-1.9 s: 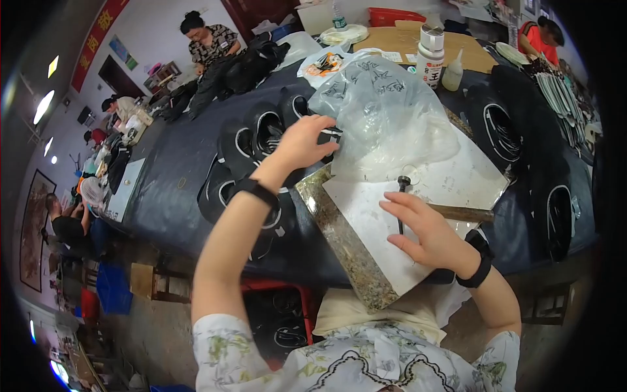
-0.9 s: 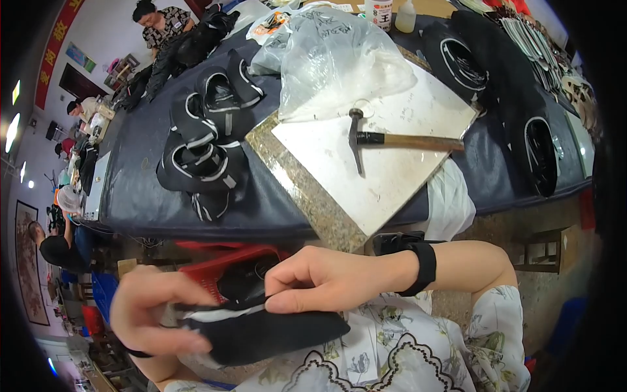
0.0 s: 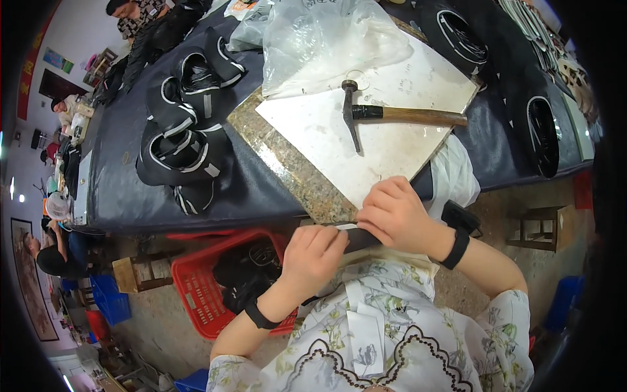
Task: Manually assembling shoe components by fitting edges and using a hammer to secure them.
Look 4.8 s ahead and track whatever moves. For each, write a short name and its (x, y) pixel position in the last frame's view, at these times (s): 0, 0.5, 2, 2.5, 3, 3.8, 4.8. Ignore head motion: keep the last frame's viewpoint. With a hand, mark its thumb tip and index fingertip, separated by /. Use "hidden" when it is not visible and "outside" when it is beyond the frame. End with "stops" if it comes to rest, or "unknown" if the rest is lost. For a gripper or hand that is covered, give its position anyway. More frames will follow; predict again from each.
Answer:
black shoe upper with grey trim: (357, 238) (355, 240) (356, 250) (353, 248) (347, 244) (349, 245) (339, 245)
right hand: (363, 231)/(366, 222) (370, 232)/(372, 225) (374, 252)/(361, 239) (379, 252)/(363, 239) (345, 234)/(348, 225) (361, 239)/(359, 232) (364, 252)/(361, 245)

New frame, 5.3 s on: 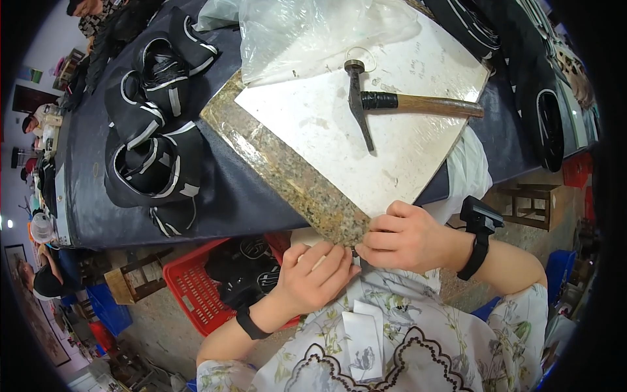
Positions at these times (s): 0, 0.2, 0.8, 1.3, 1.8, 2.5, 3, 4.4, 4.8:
black shoe upper with grey trim: (356, 259) (358, 258) (366, 258) (360, 258) (370, 255) stops
hammer with wooden handle: (408, 103) (408, 103) (408, 103) (408, 103) (408, 103) (408, 103) (408, 103) (418, 235) (419, 261)
right hand: (378, 258)/(378, 253) (380, 256)/(377, 252) (386, 247)/(372, 246) (384, 251)/(370, 246) (386, 247)/(375, 241) (390, 252)/(383, 244) (399, 249)/(387, 244) (411, 232)/(410, 209) (410, 271)/(415, 251)

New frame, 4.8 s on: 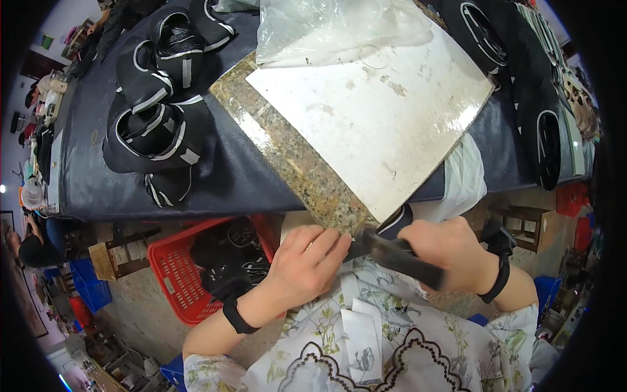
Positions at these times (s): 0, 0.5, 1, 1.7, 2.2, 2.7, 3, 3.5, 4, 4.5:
hammer with wooden handle: (409, 257) (399, 250) (400, 243) (392, 244) (391, 245) (391, 244) (393, 240) (395, 247) (401, 258) (414, 223)
left hand: (335, 255)/(347, 238) (348, 248)/(347, 233) (349, 252)/(348, 238) (353, 251)/(347, 235) (350, 254)/(344, 239) (354, 253)/(353, 240) (353, 256)/(351, 241) (346, 256)/(335, 243) (352, 256)/(348, 248) (325, 254)/(332, 242)
right hand: (399, 266)/(406, 246) (401, 263)/(416, 247) (406, 251)/(409, 238) (400, 255)/(410, 239) (395, 258)/(412, 241) (396, 257)/(412, 238) (396, 255)/(414, 236) (399, 260)/(411, 239) (394, 265)/(411, 246) (405, 243)/(412, 225)

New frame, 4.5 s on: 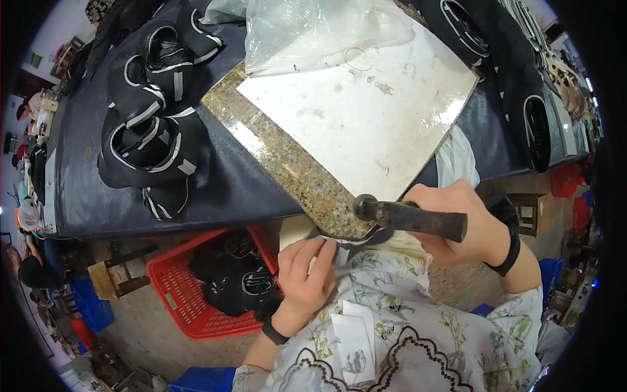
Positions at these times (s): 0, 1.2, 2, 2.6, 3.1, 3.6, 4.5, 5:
black shoe upper with grey trim: (351, 245) (326, 239) (144, 244) (350, 210) (377, 252) (373, 222) (408, 188) (435, 120)
hammer with wooden handle: (413, 216) (376, 250) (433, 98) stops
left hand: (328, 256)/(333, 243) (344, 259)/(342, 250) (156, 278)/(119, 248) (305, 138)/(317, 98) (343, 158)/(342, 171) (338, 134)/(336, 145) (389, 100)/(381, 103) (422, 102)/(402, 41)
right hand: (405, 237)/(411, 219) (378, 260)/(396, 239) (356, 134)/(348, 90) (361, 135)/(341, 100) (377, 176)/(367, 179) (364, 140)/(355, 149) (410, 109)/(406, 108) (474, 50)/(475, 54)

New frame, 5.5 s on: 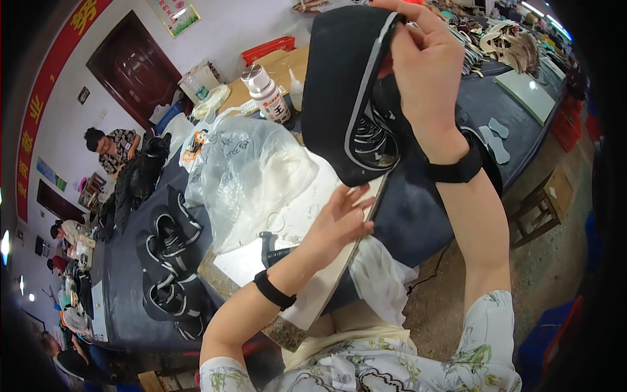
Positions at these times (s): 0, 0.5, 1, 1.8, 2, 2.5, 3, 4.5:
black shoe upper with grey trim: (348, 93) (345, 158) (363, 139) (354, 120) (363, 127) stops
hammer with wooden handle: (289, 255) (289, 255) (289, 255) (302, 249) (296, 251) stops
black shoe upper with grey trim: (184, 214) (184, 214) (184, 214) (184, 214) (184, 214) (180, 206) (154, 197) (320, 359)
left hand: (359, 212)/(358, 178) (304, 135)/(308, 131) (342, 128)/(318, 122) (320, 272)/(325, 249) (210, 284)/(211, 275) (202, 220)/(202, 212) (140, 190)/(142, 193) (312, 352)/(310, 349)
right hand: (390, 21)/(379, 11) (429, 147)/(441, 153) (377, 176)/(392, 137) (361, 165)/(355, 127) (339, 186)/(326, 147) (287, 241)/(261, 210) (289, 244)/(269, 219) (326, 339)/(328, 336)

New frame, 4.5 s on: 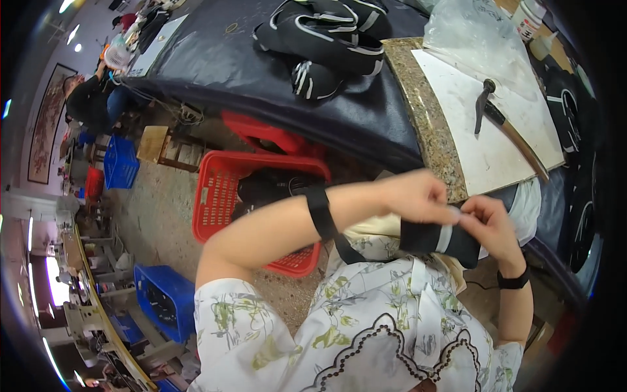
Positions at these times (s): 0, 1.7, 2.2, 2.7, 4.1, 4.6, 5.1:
black shoe upper with grey trim: (438, 238) (443, 209) (444, 209) (448, 203) (475, 242) (478, 237) (479, 237)
left hand: (450, 224)/(436, 218) (421, 208)/(431, 198) (420, 211)/(430, 202) (422, 213)/(434, 200) (441, 238)/(459, 231) (444, 236)/(457, 232) (445, 233)/(454, 231)
right hand: (456, 222)/(457, 221) (444, 212)/(446, 206) (443, 213)/(443, 204) (448, 215)/(454, 200) (465, 249)/(466, 237) stops

